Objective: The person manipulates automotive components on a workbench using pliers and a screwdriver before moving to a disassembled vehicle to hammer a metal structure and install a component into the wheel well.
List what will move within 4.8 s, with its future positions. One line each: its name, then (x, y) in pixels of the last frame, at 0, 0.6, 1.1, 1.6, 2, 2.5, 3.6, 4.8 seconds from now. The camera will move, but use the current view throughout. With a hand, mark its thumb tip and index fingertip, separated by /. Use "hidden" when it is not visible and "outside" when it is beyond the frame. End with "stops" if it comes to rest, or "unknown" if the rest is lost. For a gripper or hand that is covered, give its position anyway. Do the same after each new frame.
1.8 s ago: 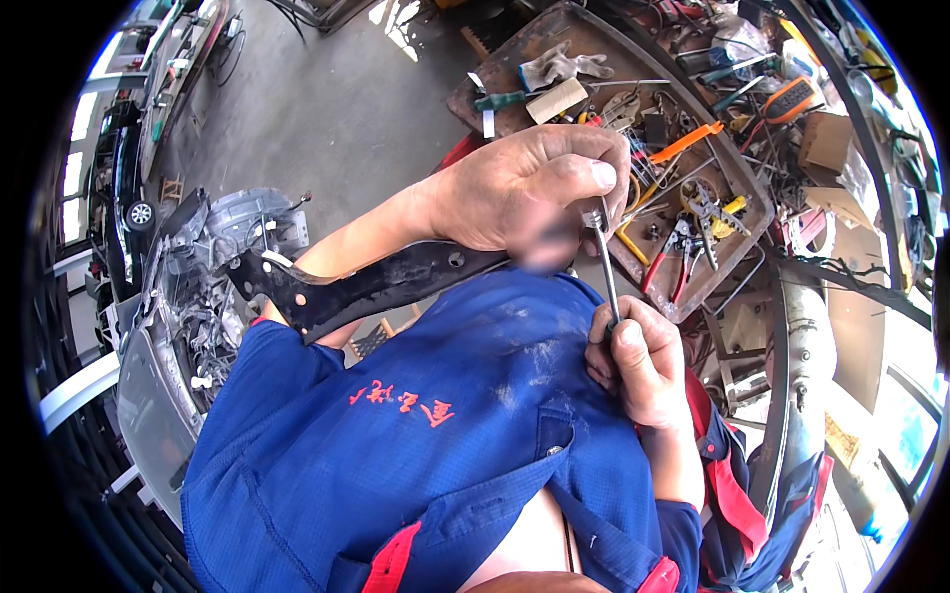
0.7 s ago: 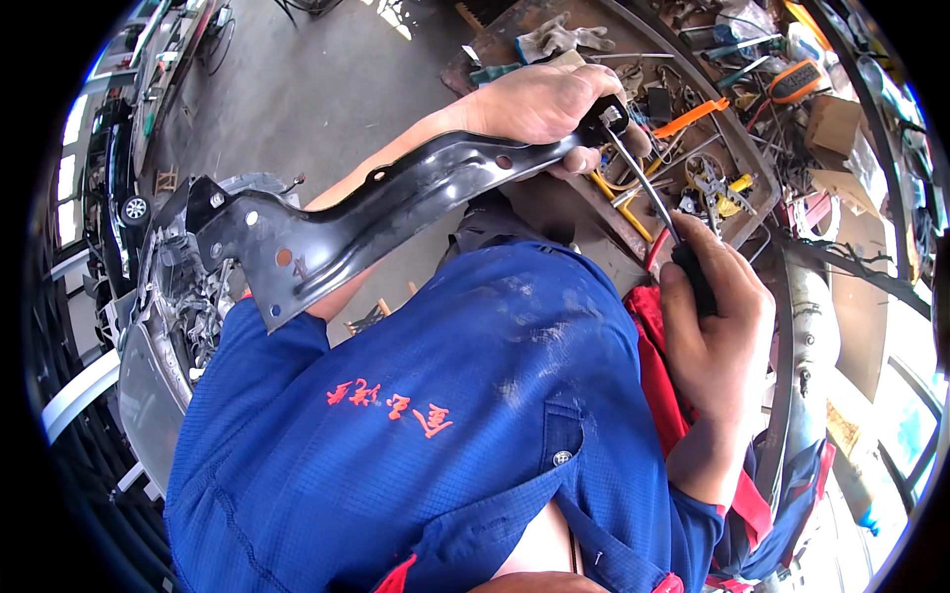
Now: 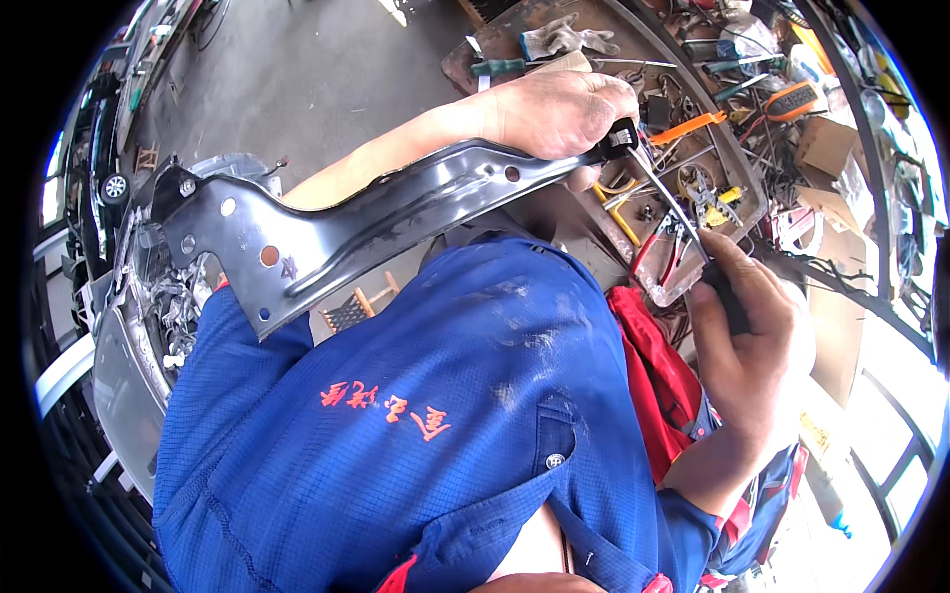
black metal bracket: (378, 216) (384, 230) (392, 237) (388, 213) (393, 202) (392, 196) (405, 191) (395, 235)
dark-handled screwdriver: (695, 242) (689, 230) (662, 212) (638, 167) (635, 151) (629, 143) (643, 181) (740, 222)
left hand: (598, 158)/(631, 146) (615, 143)/(616, 129) (620, 123)/(636, 120) (620, 109)/(618, 105) (626, 82)/(611, 101) (616, 87)/(605, 100) (628, 90)/(627, 97) (629, 201)/(707, 169)
right hand: (715, 294)/(715, 241) (702, 276)/(701, 221) (666, 250)/(658, 195) (651, 237)/(652, 170) (652, 232)/(653, 158) (657, 233)/(644, 148) (631, 235)/(647, 176) (649, 212)/(690, 193)

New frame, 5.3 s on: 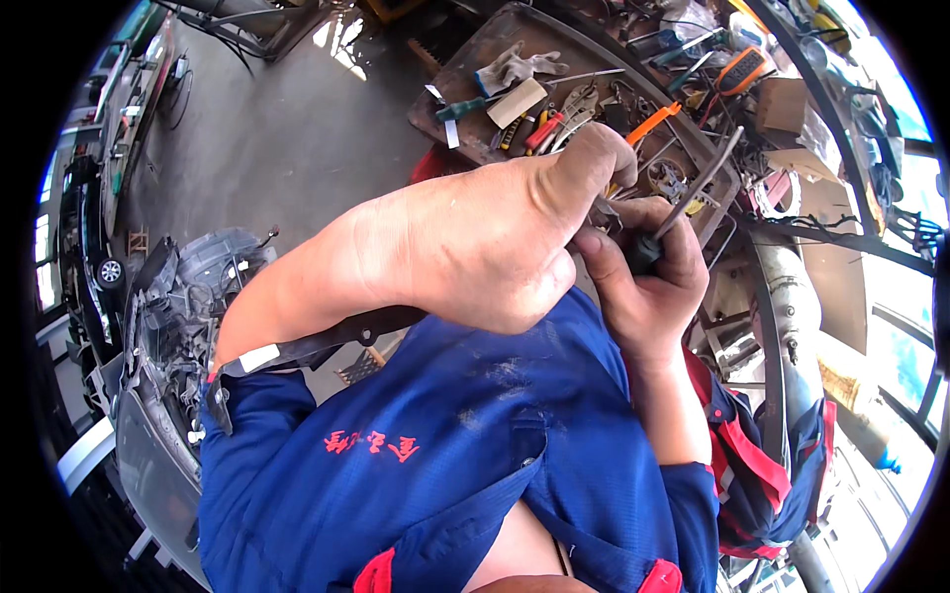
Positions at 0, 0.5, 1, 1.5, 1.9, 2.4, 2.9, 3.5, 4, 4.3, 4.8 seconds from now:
black metal bracket: (364, 326) (378, 299) (403, 291) (418, 297) (413, 308) (413, 312) (406, 282) (418, 243) (424, 145) (531, 153) (597, 270)
dark-handled screwdriver: (671, 219) (613, 257) (637, 228) (628, 243) (622, 255) (626, 264) (657, 245) (681, 172) (653, 152) (691, 189) (700, 322)
left hand: (541, 245)/(627, 169) (528, 108)/(556, 160) (563, 101)/(592, 157) (583, 120)/(596, 167) (592, 134)/(596, 181) (594, 142)/(598, 188) (586, 114)/(602, 145) (627, 174)/(682, 139) (593, 97)/(619, 107) (520, 177)/(542, 174) (551, 269)/(569, 236)
right hand: (579, 235)/(611, 208) (617, 296)/(622, 257) (657, 273)/(658, 227) (633, 266)/(634, 242) (631, 283)/(617, 270) (638, 288)/(613, 278) (644, 272)/(647, 265) (618, 188)/(635, 175) (593, 150)/(612, 144) (629, 170)/(656, 167) (640, 328)/(677, 294)

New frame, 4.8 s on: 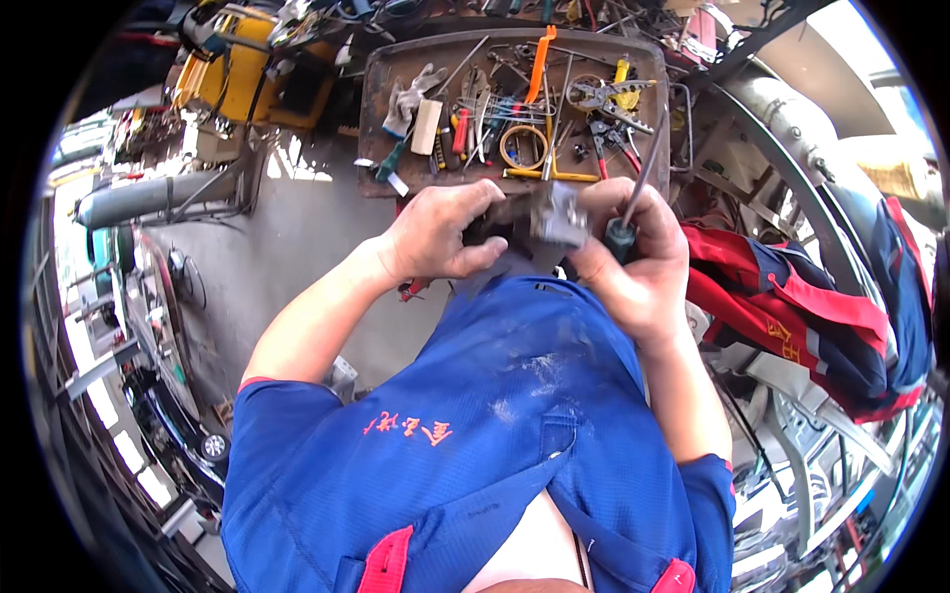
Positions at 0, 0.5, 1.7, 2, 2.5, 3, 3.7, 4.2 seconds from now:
black metal bracket: (517, 219) (381, 153) (605, 520) (615, 532) (685, 472) (715, 510) (721, 526) (713, 539)
dark-handled screwdriver: (634, 200) (589, 151) hidden hidden hidden hidden hidden hidden
left hand: (495, 243)/(491, 207) (417, 153)/(396, 155) (626, 470)/(602, 469) (597, 522)/(615, 517) (676, 471)/(688, 459) (712, 507)/(721, 501) (722, 524)/(730, 519) (715, 539)/(720, 532)
right hand: (575, 245)/(586, 191) (605, 177)/(599, 150) (609, 544)/(614, 536) (612, 546)/(620, 539) (583, 540)/(587, 538) (630, 543)/(630, 539) (630, 540)/(627, 534) (638, 536)/(635, 532)

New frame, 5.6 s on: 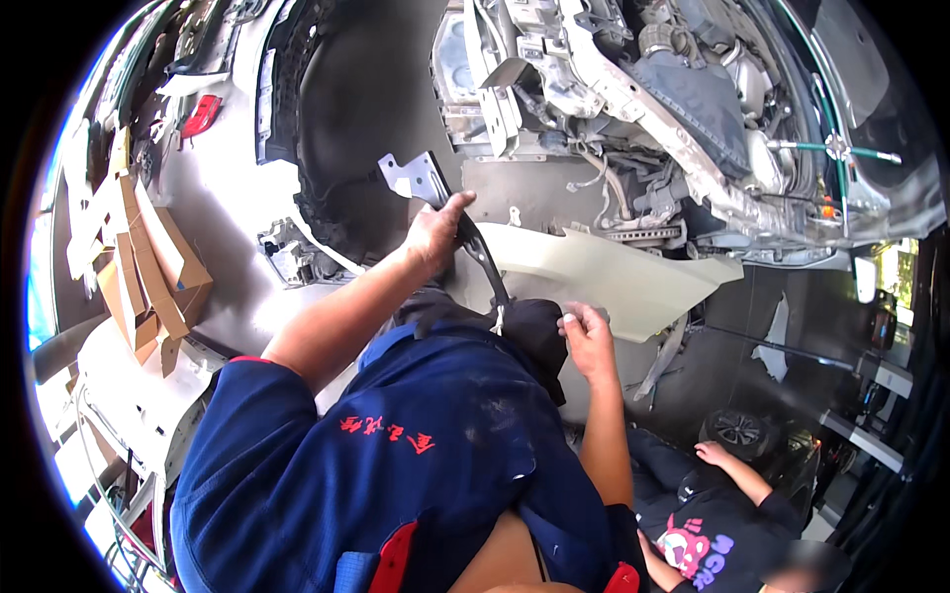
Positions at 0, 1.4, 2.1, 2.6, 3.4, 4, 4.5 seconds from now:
black metal bracket: (457, 222) (586, 168) (515, 259) (507, 273) (433, 262) (532, 265) (610, 320)
left hand: (465, 192)/(460, 210) (556, 145)/(558, 127) (500, 215)/(512, 233) (500, 245)/(505, 253) (453, 257)/(437, 250) (541, 274)/(526, 257) (617, 331)/(597, 324)
right hand: (564, 316)/(562, 305) (591, 202)/(582, 206) (588, 154)/(595, 152) (595, 144)/(597, 148) (570, 327)/(568, 331) (564, 442)/(560, 440) (690, 420)/(688, 418)

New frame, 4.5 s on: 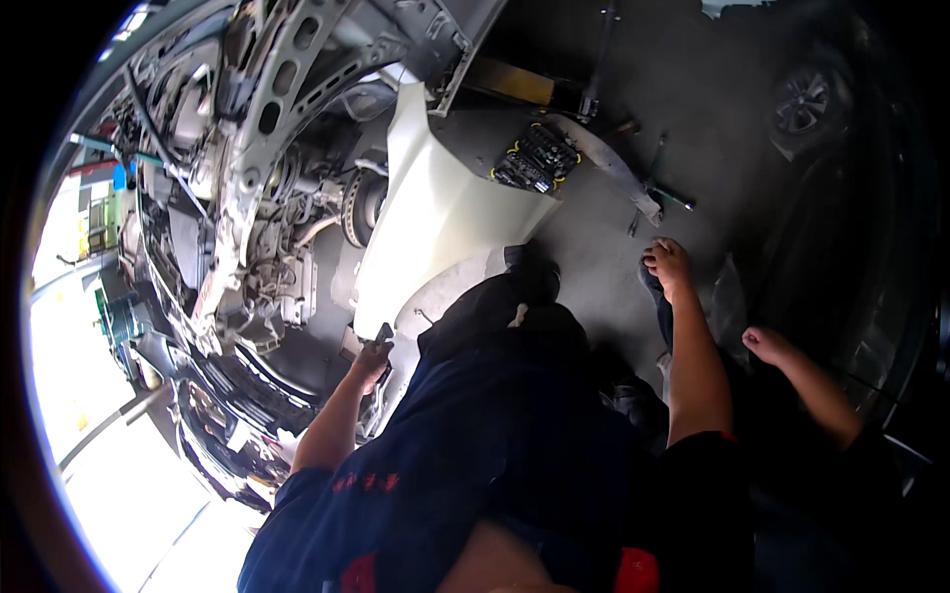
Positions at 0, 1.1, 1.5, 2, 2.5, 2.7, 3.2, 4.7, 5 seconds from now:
black metal bracket: (380, 344) (444, 281) (443, 285) (454, 278) (467, 463) (462, 465) (442, 489) (357, 485) (363, 490)
wooden-handled hammer: (617, 129) (592, 156) (630, 134) (668, 172) (552, 214) (421, 263) (300, 273) (302, 265) (296, 287)
left hand: (391, 344)/(388, 350) (459, 282)/(441, 288) (460, 287)/(451, 294) (465, 278)/(453, 286) (446, 441)/(458, 448) (436, 447)/(451, 452) (419, 476)/(435, 478) (334, 468)/(349, 472) (341, 474)/(357, 477)
right hand: (652, 244)/(648, 242) (582, 150)/(584, 152) (628, 134)/(626, 135) (659, 204)/(660, 208) (549, 239)/(555, 245) (416, 279)/(424, 286) (288, 299)/(292, 305) (284, 291)/(289, 303) (280, 304)/(286, 312)

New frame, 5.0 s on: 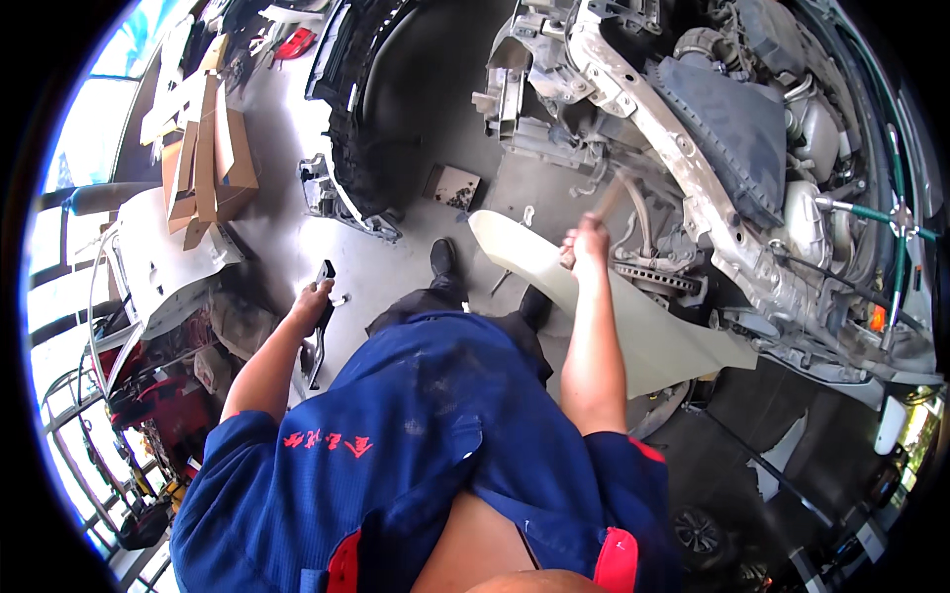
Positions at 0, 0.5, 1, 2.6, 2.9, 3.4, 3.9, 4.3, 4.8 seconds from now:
black metal bracket: (321, 319) (314, 319) (323, 313) (303, 304) (318, 294) (313, 299) (318, 309) (320, 316) (431, 215)
wooden-handled hammer: (603, 206) (614, 209) (632, 214) (629, 241) (670, 278) (672, 286) (649, 231) (611, 213) (570, 265)
left hand: (332, 282)/(328, 294) (324, 276)/(318, 287) (332, 274)/(329, 289) (315, 261)/(312, 272) (334, 252)/(332, 263) (330, 257)/(324, 273) (335, 266)/(331, 280) (333, 275)/(331, 287) (460, 206)/(468, 189)
right hand: (609, 215)/(599, 225) (626, 217)/(614, 225) (628, 218)/(616, 226) (618, 244)/(607, 255) (657, 256)/(645, 253) (662, 267)/(649, 264) (640, 227)/(627, 237) (582, 226)/(581, 235) (548, 272)/(556, 271)

